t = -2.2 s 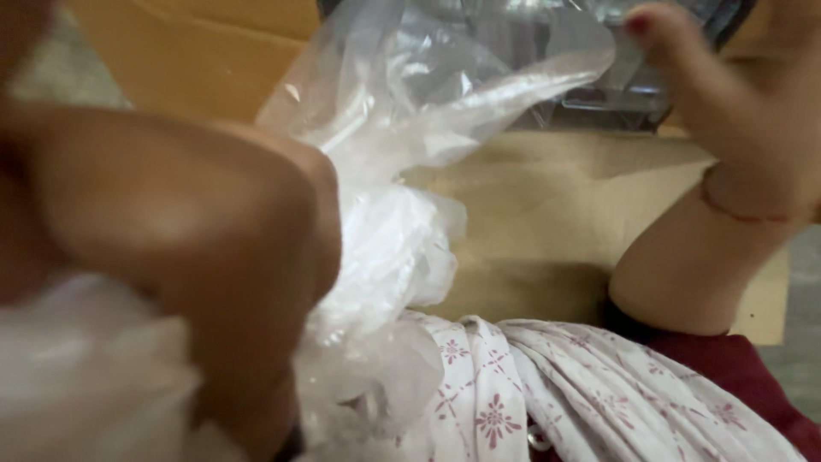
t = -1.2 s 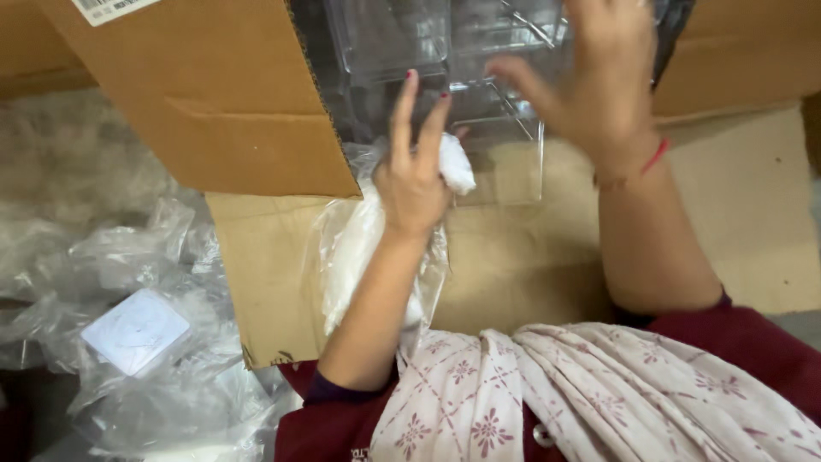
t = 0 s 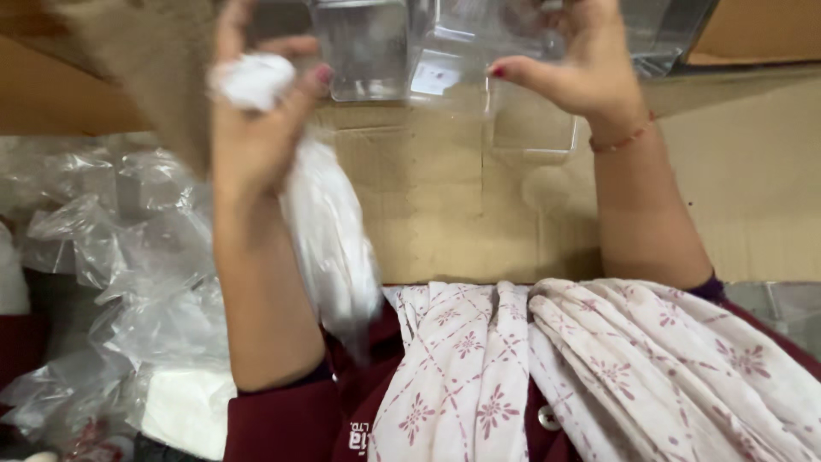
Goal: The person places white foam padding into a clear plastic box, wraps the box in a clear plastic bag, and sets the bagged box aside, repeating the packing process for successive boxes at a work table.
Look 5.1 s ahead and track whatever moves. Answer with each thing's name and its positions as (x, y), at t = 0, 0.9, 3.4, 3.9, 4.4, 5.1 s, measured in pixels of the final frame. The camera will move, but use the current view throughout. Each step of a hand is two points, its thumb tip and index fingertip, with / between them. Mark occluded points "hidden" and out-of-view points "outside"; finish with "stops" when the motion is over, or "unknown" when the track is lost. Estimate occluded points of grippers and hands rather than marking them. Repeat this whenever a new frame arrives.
bundle of whitish plastic bags: (321, 218) (498, 140) (496, 148) (493, 143) (486, 139) (419, 194)
clear plastic box: (468, 58) hidden (439, 60) stops
clear plastic bag: hidden (519, 106) (539, 112) (542, 114) (529, 88) (502, 136)
left hand: (302, 74)/(222, 2) (511, 41)/outside (535, 60)/(542, 58) (532, 66)/(546, 74) (517, 2)/(525, 3) (400, 112)/(409, 115)
right hand: (482, 80)/(505, 9) (529, 25)/(537, 20) unknown

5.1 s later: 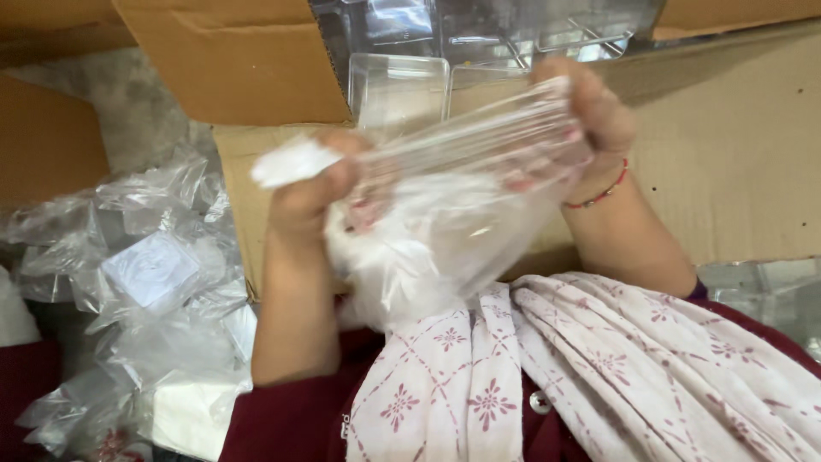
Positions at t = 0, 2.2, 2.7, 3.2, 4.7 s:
bundle of whitish plastic bags: (391, 250) (43, 260) (161, 258) (412, 212) (403, 189)
clear plastic box: hidden hidden hidden outside (464, 26)
left hand: (359, 171)/(372, 167) (22, 245)/(8, 216) (269, 137)/(251, 99) (458, 85)/(460, 65) (400, 71)/(414, 54)

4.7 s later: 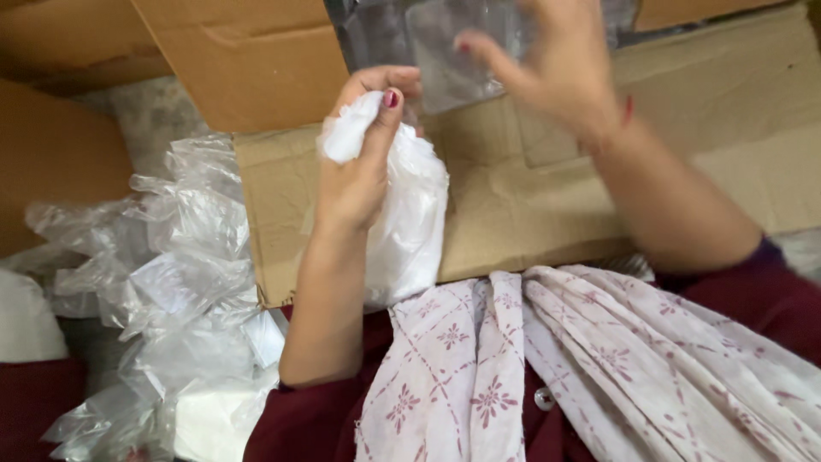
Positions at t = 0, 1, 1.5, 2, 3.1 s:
bundle of whitish plastic bags: (400, 205) (417, 202) (425, 165) (439, 189) (396, 242)
clear plastic box: (455, 54) (442, 42) stops
clear plastic bag: hidden hidden hidden (458, 136) (499, 155)
left hand: (394, 96)/(408, 80) (445, 94)/(449, 106) (392, 107)/(357, 69) (430, 146)/(409, 116) (381, 131)/(384, 130)
right hand: (466, 46)/outside (467, 129)/(469, 142) (491, 75)/(486, 59) (472, 67)/(466, 67) (622, 22)/(617, 42)

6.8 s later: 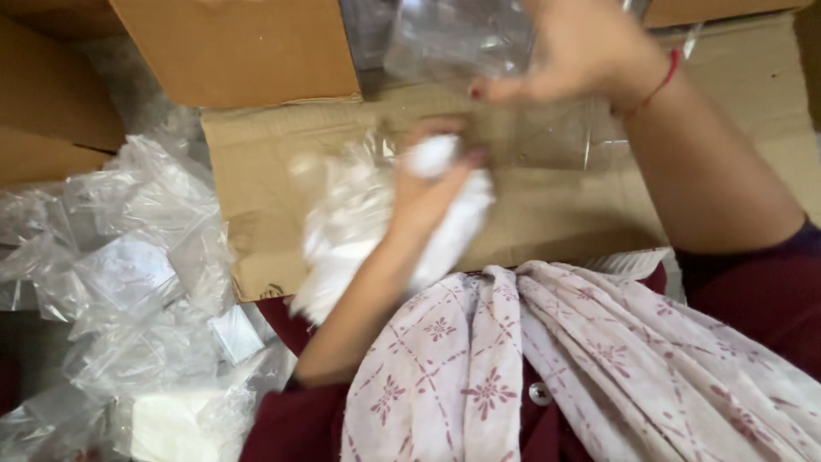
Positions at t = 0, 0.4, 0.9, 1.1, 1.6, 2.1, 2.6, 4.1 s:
bundle of whitish plastic bags: (385, 225) (347, 240) (384, 211) (390, 210) (384, 221) (333, 225) (350, 278) (212, 310)
clear plastic bag: hidden hidden (414, 182) (417, 186) (405, 200) (402, 190) (421, 237) (90, 248)
left hand: (477, 158)/(461, 129) (326, 192)/(320, 170) (392, 144)/(371, 99) (382, 128)/(366, 116) (379, 126)/(382, 127) (357, 98)/(349, 95) (346, 187)/(352, 167) (206, 232)/(198, 205)

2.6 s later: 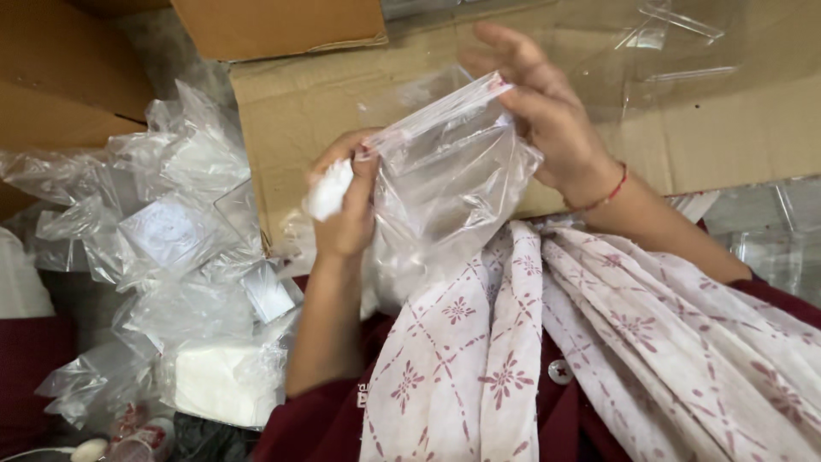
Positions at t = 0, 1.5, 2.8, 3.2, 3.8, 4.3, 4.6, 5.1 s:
bundle of whitish plastic bags: (372, 237) (241, 264) (399, 209) (401, 217) (409, 223) (316, 227) (355, 173) (361, 140)
clear plastic bag: (443, 180) (128, 181) stops
clear plastic box: (590, 64) hidden (489, 65) (501, 69) (457, 114) (436, 66) (445, 59) (445, 59)
clear square plastic lid: hidden (414, 144) (418, 130) (410, 139) (435, 132) hidden hidden hidden
left hand: (368, 144)/(374, 126) (234, 188)/(226, 161) (395, 162)/(398, 121) (389, 172)/(390, 124) (441, 173)/(417, 71) (276, 131)/(245, 96) (253, 82)/(281, 61) (294, 83)/(285, 44)

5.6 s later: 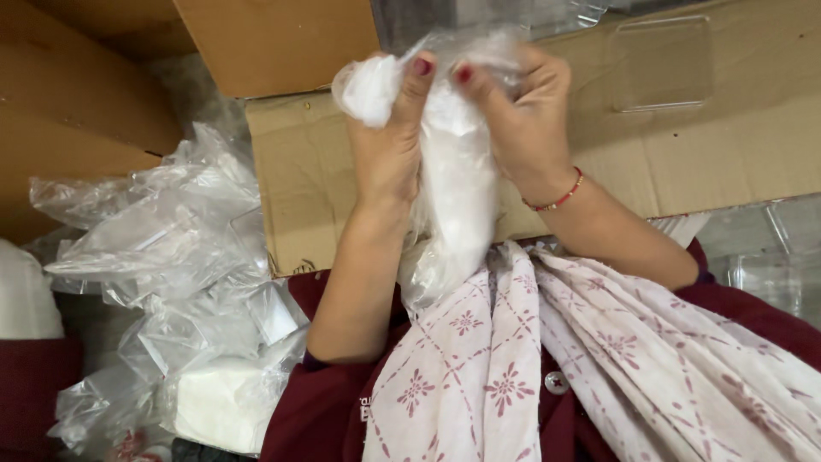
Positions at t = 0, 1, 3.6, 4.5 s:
bundle of whitish plastic bags: (449, 180) (435, 203) (317, 239) (411, 246)
clear plastic bag: (468, 109) (468, 123) (235, 157) (235, 157)
clear plastic box: (662, 64) (662, 64) (504, 95) (517, 117)
left hand: (433, 69)/(406, 77) (415, 61)/(427, 77) (344, 160)/(340, 134) (405, 194)/(437, 153)
right hand: (474, 59)/(471, 56) (519, 47)/(514, 57) (458, 125)/(475, 44) (547, 115)/(484, 47)

